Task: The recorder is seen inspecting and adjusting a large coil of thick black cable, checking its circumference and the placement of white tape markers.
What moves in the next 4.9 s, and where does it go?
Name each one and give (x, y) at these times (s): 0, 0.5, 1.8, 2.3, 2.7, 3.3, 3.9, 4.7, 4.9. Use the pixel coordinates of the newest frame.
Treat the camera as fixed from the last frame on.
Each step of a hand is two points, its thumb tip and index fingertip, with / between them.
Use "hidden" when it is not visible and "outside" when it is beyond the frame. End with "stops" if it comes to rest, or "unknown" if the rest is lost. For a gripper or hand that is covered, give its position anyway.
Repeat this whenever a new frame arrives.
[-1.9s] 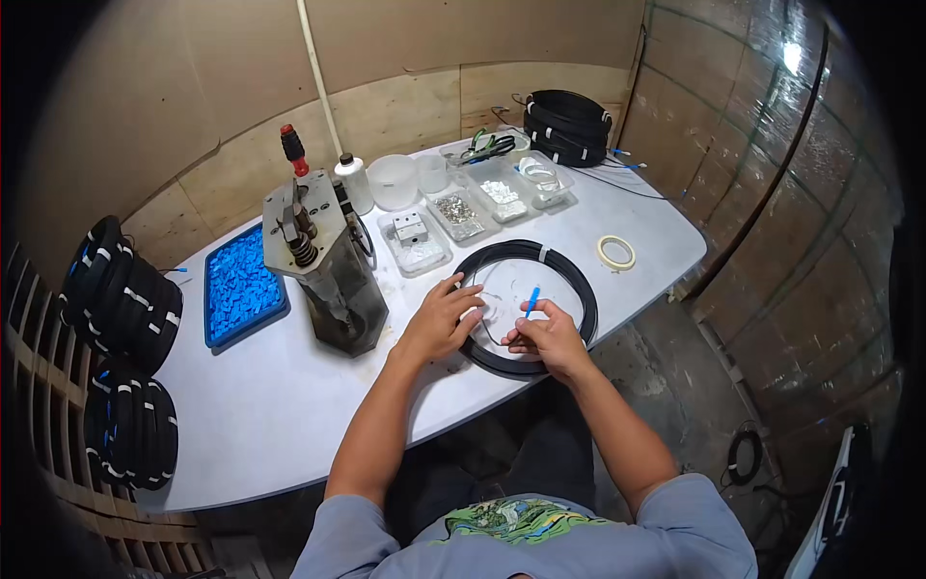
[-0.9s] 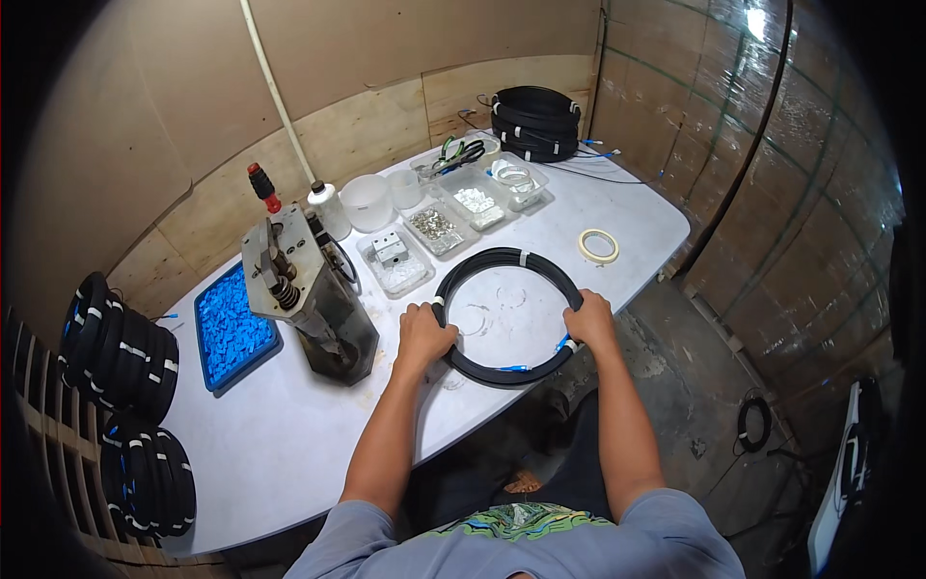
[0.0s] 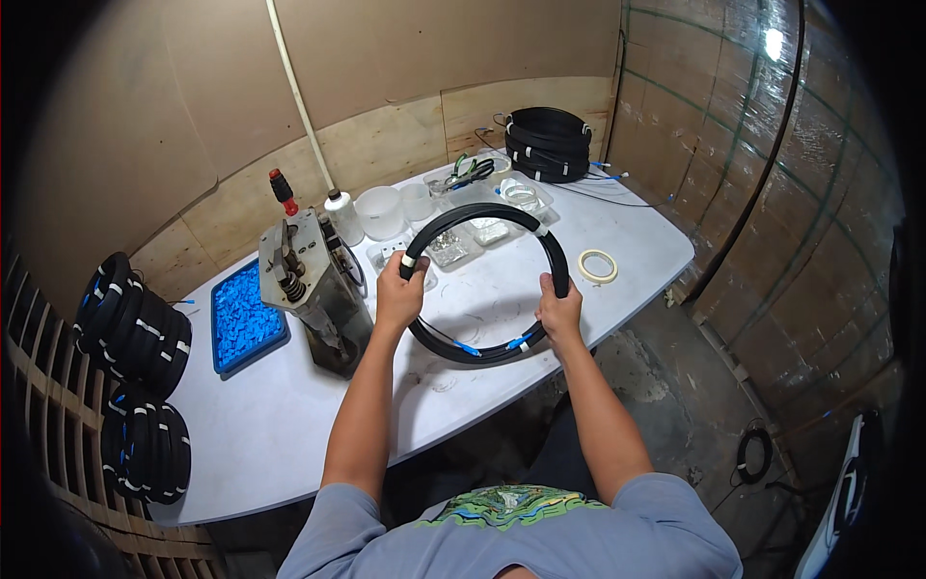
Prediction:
left hand: (427, 258)/(420, 266) (440, 248)/(431, 244) (479, 232)/(466, 215) (459, 232)/(466, 205) (459, 235)/(453, 220) (468, 232)/(457, 220) (467, 229)/(459, 215) (477, 239)/(462, 226) (475, 234)/(457, 227)
right hand: (542, 273)/(544, 285) (529, 251)/(536, 238) (539, 228)/(546, 215) (533, 235)/(541, 236) (532, 243)/(541, 230) (516, 243)/(519, 224) (524, 232)/(519, 201) (522, 234)/(529, 221) (520, 234)/(527, 223)

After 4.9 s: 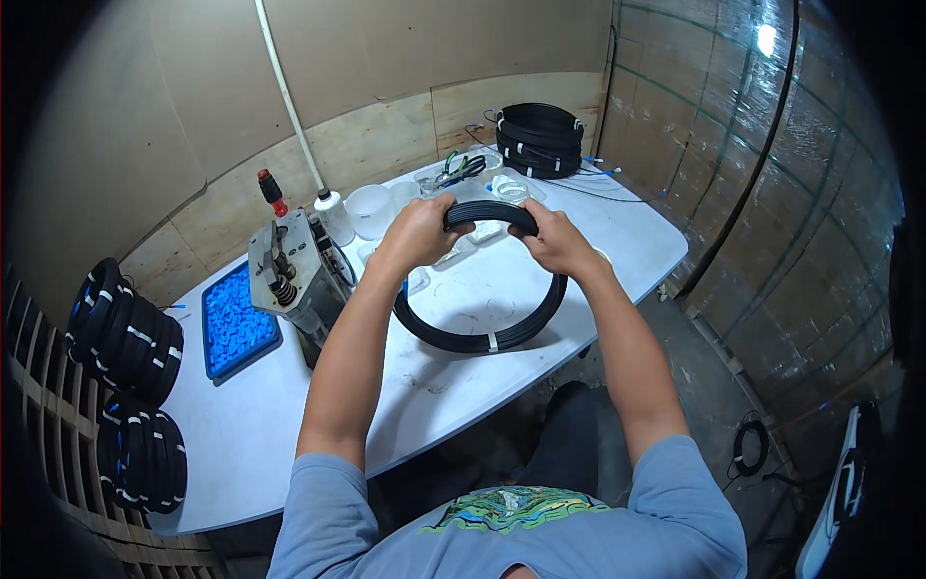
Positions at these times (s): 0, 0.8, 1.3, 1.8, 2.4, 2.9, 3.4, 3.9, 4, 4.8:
black cable coil with white tape markers and blue connectors: (480, 276) (472, 279) (471, 277) (465, 278) (469, 280) (467, 281) (476, 282) (470, 280) (467, 274) (457, 275)
left hand: (469, 231)/(450, 225) (460, 235)/(450, 221) (455, 229)/(443, 221) (448, 232)/(438, 223) (432, 243)/(424, 231) (442, 233)/(426, 230) (458, 234)/(448, 225) (471, 238)/(463, 220) (470, 234)/(461, 216) (456, 228)/(442, 216)
right hand: (514, 231)/(521, 220) (510, 233)/(516, 208) (515, 261)/(525, 211) (526, 247)/(535, 223) (511, 229)/(515, 212) (526, 228)/(525, 210) (517, 239)/(512, 183) (513, 238)/(503, 210) (514, 240)/(509, 212) (505, 240)/(503, 215)

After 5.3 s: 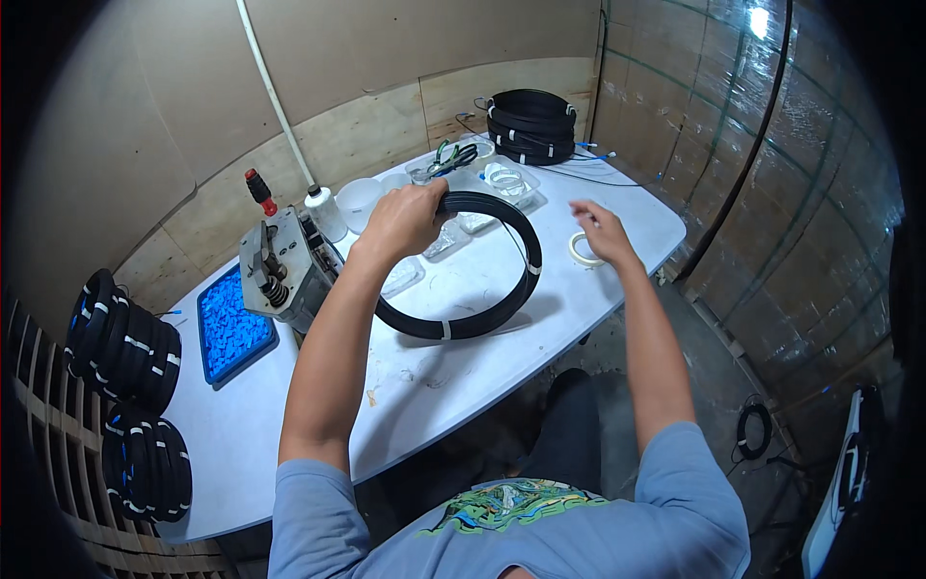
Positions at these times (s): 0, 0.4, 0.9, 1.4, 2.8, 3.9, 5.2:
roll of white masking tape: (587, 249) (577, 237) (491, 164) (479, 165) (519, 220) (464, 261) (464, 244)
left hand: (447, 215)/(436, 204) (456, 224)/(439, 207) (467, 195)/(455, 169) (465, 193)/(443, 183) (456, 224)/(453, 191) (446, 225)/(452, 199) (461, 241)/(457, 208)
right hand: (576, 218)/(570, 203) (579, 253)/(580, 245) (502, 200)/(498, 185) (492, 197)/(486, 184) (500, 172)/(505, 181) (466, 251)/(473, 235) (456, 203)/(439, 210)

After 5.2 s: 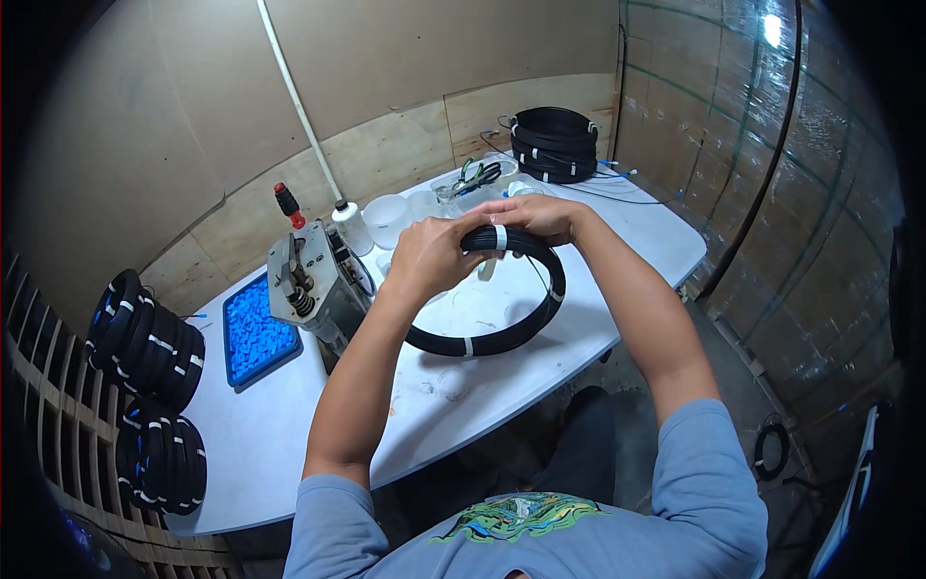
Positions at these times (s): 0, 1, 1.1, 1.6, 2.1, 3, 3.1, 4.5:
roll of white masking tape: (489, 261) (500, 284) (498, 286) (500, 304) (509, 292) (503, 267) (501, 268) (608, 290)
left hand: (489, 257)/(485, 224) (476, 248)/(480, 218) (479, 245)/(482, 218) (483, 243)/(486, 219) (488, 239)/(488, 219) (496, 259)/(477, 216) (495, 259)/(477, 216) (475, 242)/(462, 193)
right hand: (485, 219)/(468, 225) (525, 248)/(509, 266) (508, 253)/(500, 263) (508, 263)/(497, 251) (491, 255)/(493, 269) (510, 247)/(522, 218) (510, 246)/(518, 220) (524, 246)/(518, 214)

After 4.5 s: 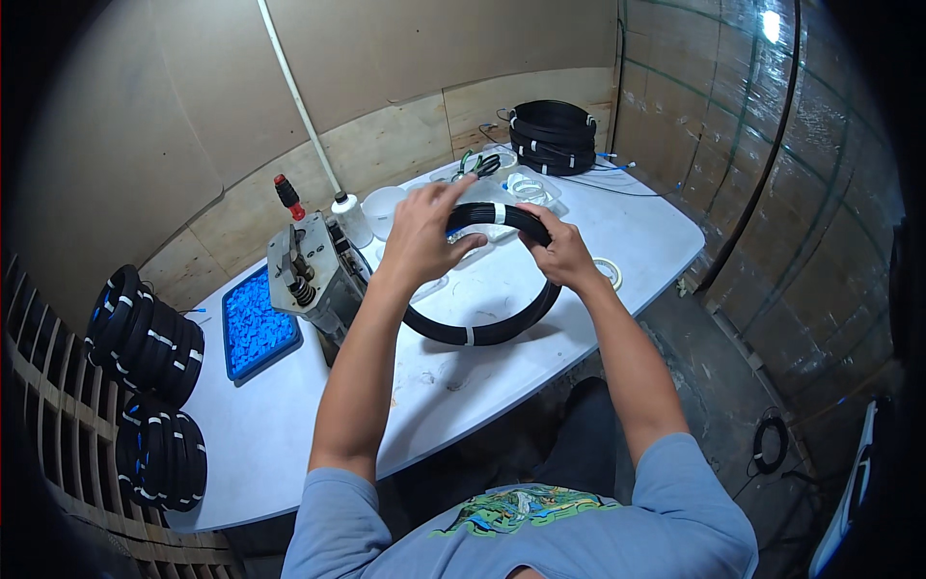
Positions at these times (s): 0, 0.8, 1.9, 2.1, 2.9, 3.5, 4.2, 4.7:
black cable coil with white tape markers and blue connectors: (477, 274) (490, 237) (489, 231) (480, 237) (484, 244) (481, 212) (478, 235) (482, 230)
left hand: (476, 232)/(464, 183) (444, 312)/(428, 282) (431, 267)/(415, 276) (411, 263)/(395, 270) (407, 247)/(399, 252) (432, 272)/(420, 277) (405, 248)/(395, 247) (404, 232)/(391, 218)
right hand: (525, 237)/(520, 205) (561, 228)/(567, 223) (560, 251)/(571, 245) (561, 228)/(563, 219) (563, 222)/(565, 222) (549, 250)/(557, 242) (553, 210)/(551, 204) (561, 217)/(558, 211)

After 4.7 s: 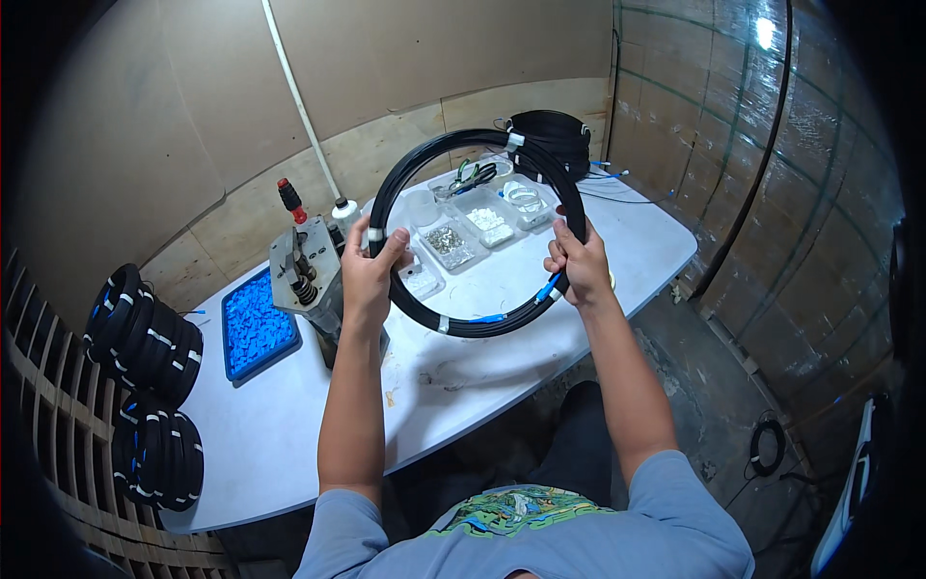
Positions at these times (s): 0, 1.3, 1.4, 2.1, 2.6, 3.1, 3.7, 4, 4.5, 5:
black cable coil with white tape markers and blue connectors: (477, 233) (483, 261) (481, 248) (487, 236) (490, 237) (489, 256) (483, 220) (491, 241) (494, 264) (501, 265)
left hand: (402, 234)/(390, 222) (377, 230)/(396, 222) (369, 224)/(409, 237) (412, 239)/(418, 249) (408, 234)/(402, 233) (421, 219)/(416, 231) (407, 234)/(406, 261) (419, 226)/(414, 228) (436, 227)/(412, 225) (437, 233)/(420, 235)
right hand: (553, 221)/(550, 215) (595, 205)/(563, 209) (615, 214)/(562, 208) (577, 215)/(563, 224) (561, 233)/(562, 213) (547, 199)/(546, 172) (568, 211)/(563, 216) (568, 210)/(561, 200) (526, 202)/(521, 175) (529, 200)/(523, 176)

